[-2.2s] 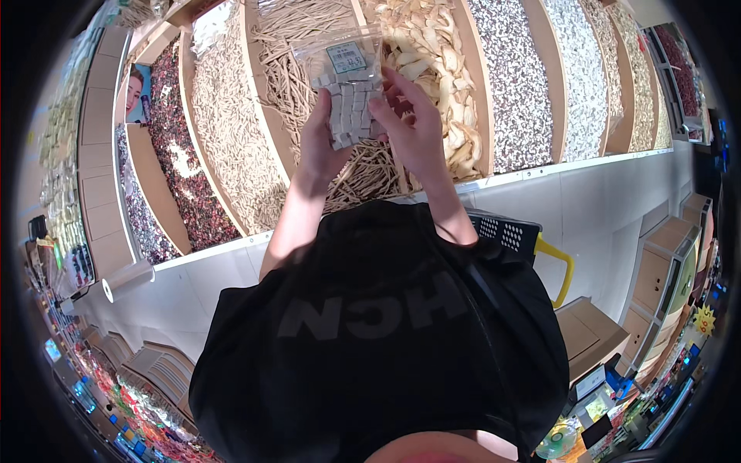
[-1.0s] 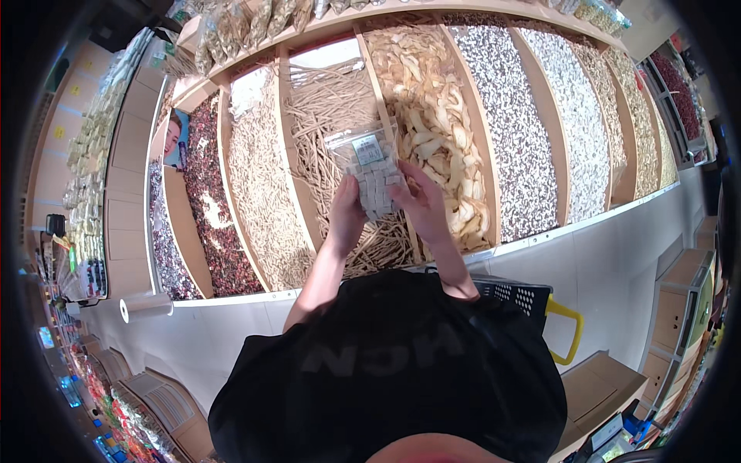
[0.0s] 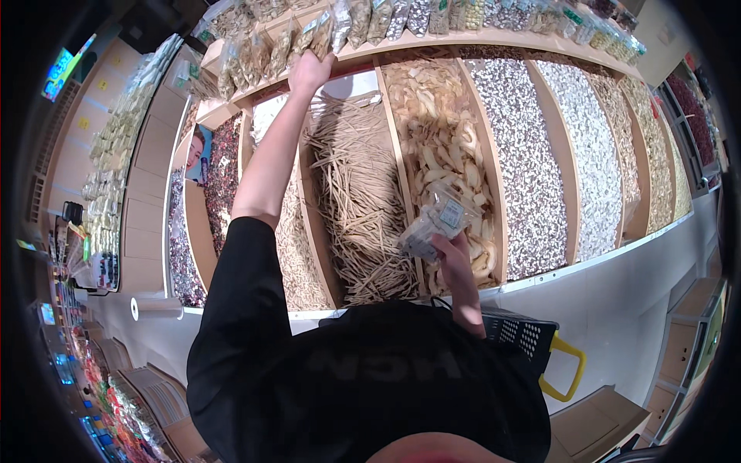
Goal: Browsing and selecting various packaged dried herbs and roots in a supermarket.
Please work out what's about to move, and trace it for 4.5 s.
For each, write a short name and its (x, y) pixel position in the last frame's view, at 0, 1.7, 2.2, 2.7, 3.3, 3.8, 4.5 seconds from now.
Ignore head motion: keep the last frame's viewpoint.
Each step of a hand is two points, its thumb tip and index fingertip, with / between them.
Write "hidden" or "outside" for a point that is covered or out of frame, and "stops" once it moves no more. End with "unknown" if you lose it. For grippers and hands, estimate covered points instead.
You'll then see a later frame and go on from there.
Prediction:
clear bag of white herb cubes: (435, 225) (438, 257) (431, 272) (434, 285) (459, 291) (479, 271) (483, 270)
clear bag of tan dried root slices: (321, 38) (344, 238) (343, 240) (382, 260) (421, 267) (452, 264) (443, 271)
left hand: (332, 55)/(311, 56) (366, 213)/(398, 207) (369, 220)/(401, 212) (385, 234)/(423, 230) (409, 231)/(439, 237) (434, 229)/(452, 232) (430, 235)/(439, 245)
right hand: (432, 235)/(435, 216) (439, 261)/(442, 242) (431, 276)/(434, 256) (430, 290)/(434, 273) (459, 293)/(463, 276) (481, 274)/(484, 260) (476, 273)/(484, 257)

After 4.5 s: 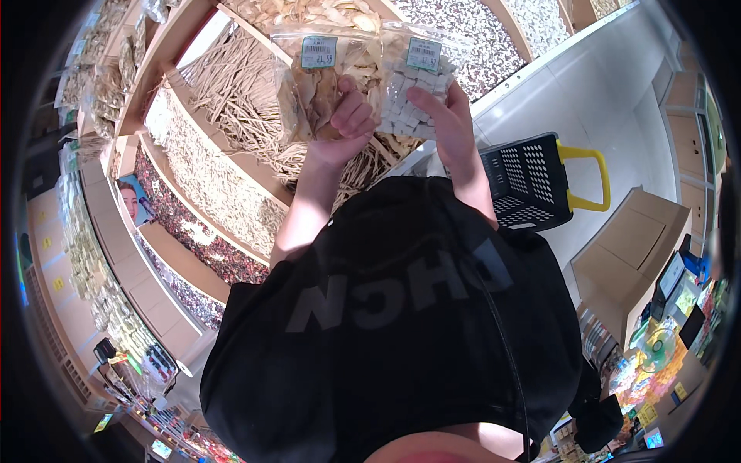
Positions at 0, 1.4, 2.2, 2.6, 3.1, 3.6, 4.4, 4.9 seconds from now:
clear bag of white herb cubes: (417, 86) (426, 96) (431, 95) (419, 96) (419, 101) (410, 105) (388, 110) (190, 47)
clear bag of tan dried root slices: (322, 88) (331, 84) (334, 80) (342, 83) (363, 86) (364, 84) (407, 98) (409, 97)
left hand: (326, 84)/(340, 86) (317, 82)/(309, 87) (318, 88)/(308, 87) (324, 93)/(317, 75) (352, 96)/(341, 73) (357, 102)/(348, 77) (392, 150)/(392, 117) (203, 47)/(195, 46)
right hand: (409, 92)/(410, 73) (415, 100)/(416, 79) (425, 94)/(424, 72) (442, 79)/(418, 74) (444, 91)/(424, 92) (434, 97)/(409, 99) (401, 120)/(397, 111) (426, 81)/(424, 62)

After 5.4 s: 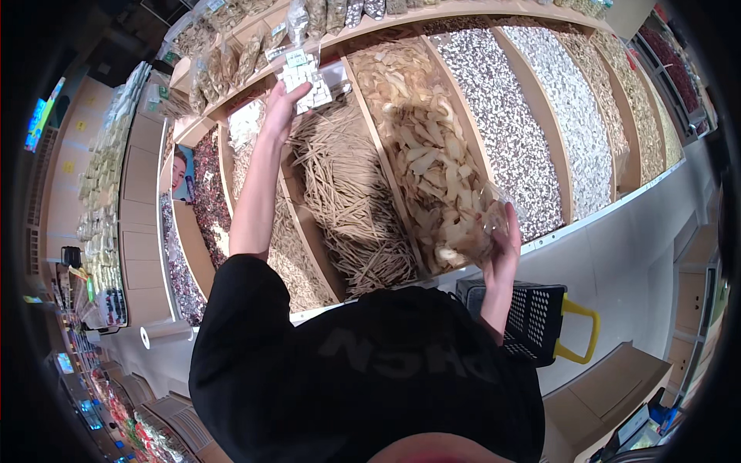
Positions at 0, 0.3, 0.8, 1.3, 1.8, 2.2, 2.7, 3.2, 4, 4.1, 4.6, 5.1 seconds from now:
clear bag of white herb cubes: (303, 80) (430, 201) (446, 238) (482, 251) (501, 266) (492, 261) (492, 254) (459, 206) (437, 198) (439, 201) (459, 246) (444, 332)
clear bag of tan dried root slices: (472, 231) (454, 216) (431, 205) (289, 36) (261, 38) (293, 37) (286, 31) (265, 24) (280, 28) (282, 26) hidden hidden
left hand: (311, 86)/(309, 78) (423, 205)/(437, 188) (422, 230)/(430, 217) (300, 50)/(276, 38) (274, 46)/(248, 44) (302, 46)/(281, 36) (296, 34)/(275, 25) (273, 28)/(252, 18) (307, 21)/(275, 16) (309, 20)/(281, 14) (305, 59)/(271, 45) (435, 328)/(440, 323)
right hand: (499, 229)/(502, 203) (452, 221)/(441, 206) (454, 229)/(446, 211) (503, 240)/(492, 225) (523, 259)/(515, 242) (510, 250)/(497, 236) (506, 242)/(493, 228) (470, 194)/(462, 181) (444, 182)/(434, 175) (445, 187)/(436, 176) (465, 238)/(460, 221) (457, 336)/(458, 326)

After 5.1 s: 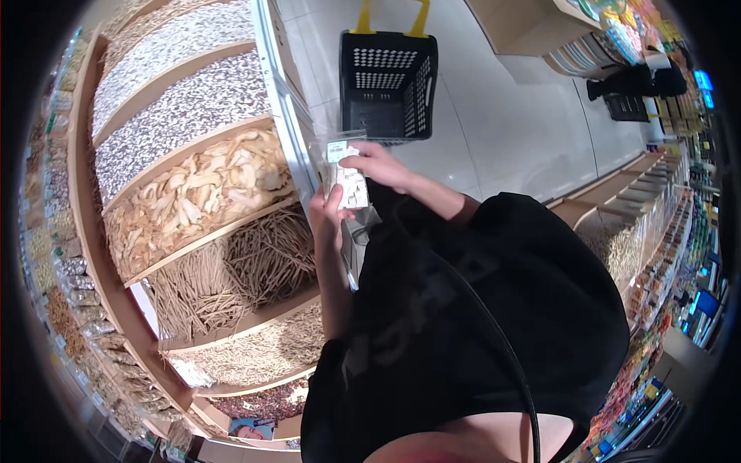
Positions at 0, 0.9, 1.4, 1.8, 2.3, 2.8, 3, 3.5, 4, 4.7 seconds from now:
clear bag of white herb cubes: (345, 174) (400, 94) (401, 89) (404, 85) hidden hidden hidden hidden hidden hidden
left hand: (339, 185)/(341, 177) (404, 260)/(402, 263) (422, 253)/(420, 259) (417, 239)/(415, 247) (405, 249)/(406, 250) (369, 276)/(371, 271) (351, 277)/(355, 271) (351, 261)/(351, 257) (331, 264)/(336, 261) (105, 358)/(100, 361)
right hand: (344, 160)/(337, 159) (404, 94)/(406, 96) (408, 87)/(407, 87) (417, 97)/(412, 87) (401, 115)/(400, 112) (307, 136)/(310, 139) (285, 146)/(289, 148) (298, 154)/(298, 155) (287, 157)/(287, 158) unknown

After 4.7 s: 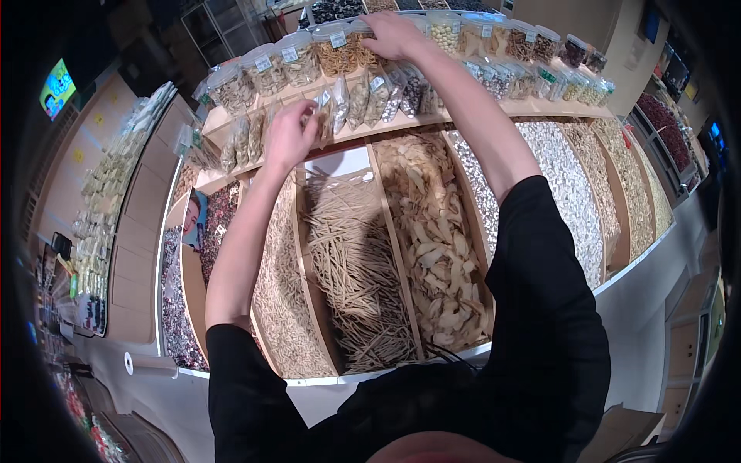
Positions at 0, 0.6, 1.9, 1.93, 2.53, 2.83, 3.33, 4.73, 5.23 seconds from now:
clear plastic jar of orange dried strands: (336, 51) (347, 50) (424, 340) (426, 344) (429, 351) (423, 347) (409, 339) (376, 363) (323, 378)
left hand: (314, 117)/(311, 103) (344, 59)/(332, 21) (418, 340)/(404, 314) (420, 343)/(405, 316) (422, 352)/(401, 321) (421, 362)/(392, 320) (403, 352)/(383, 313) (376, 379)/(345, 325) (317, 384)/(296, 342)
right hand: (362, 41)/(362, 15) (355, 51)/(358, 28) (421, 354)/(445, 308) (423, 357)/(447, 311) (428, 365)/(448, 313) (430, 351)/(444, 306) (424, 374)/(432, 300) (400, 391)/(392, 320) (354, 400)/(332, 336)

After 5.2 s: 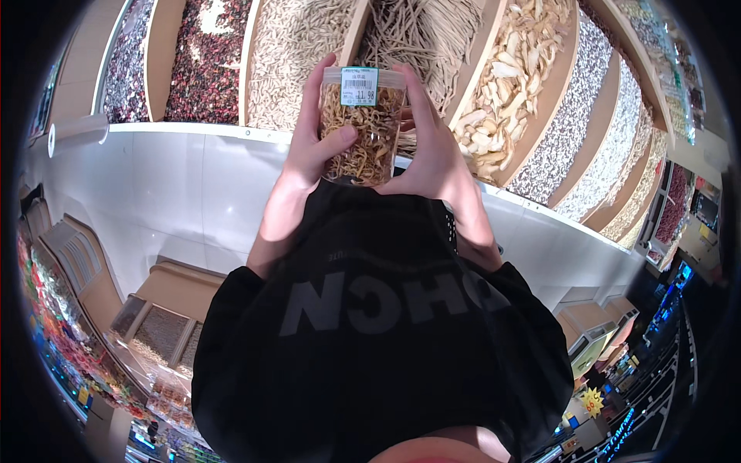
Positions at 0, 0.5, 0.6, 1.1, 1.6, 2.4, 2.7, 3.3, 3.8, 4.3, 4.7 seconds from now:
clear plastic jar of orange dried strands: (360, 126) (296, 129) (291, 130) (287, 128) (276, 121) (298, 88) (280, 87) (262, 78) (285, 79) (310, 80) (314, 79)
left hand: (358, 131)/(331, 59) (288, 133)/(265, 72) (280, 132)/(259, 75) (272, 114)/(263, 80) (223, 101)/(261, 58) (256, 66)/(273, 45) (268, 80)/(242, 49) (229, 74)/(248, 51) (239, 65)/(306, 46) (283, 69)/(343, 77) (284, 73)/(343, 81)
right hand: (381, 178)/(412, 66) (322, 181)/(333, 68) (318, 180)/(329, 69) (317, 173)/(315, 65) (304, 128)/(337, 42) (306, 117)/(325, 64) (306, 125)/(332, 58) (318, 110)/(340, 55) (303, 136)/(338, 42) (331, 61)/(324, 39) (343, 50)/(326, 43)

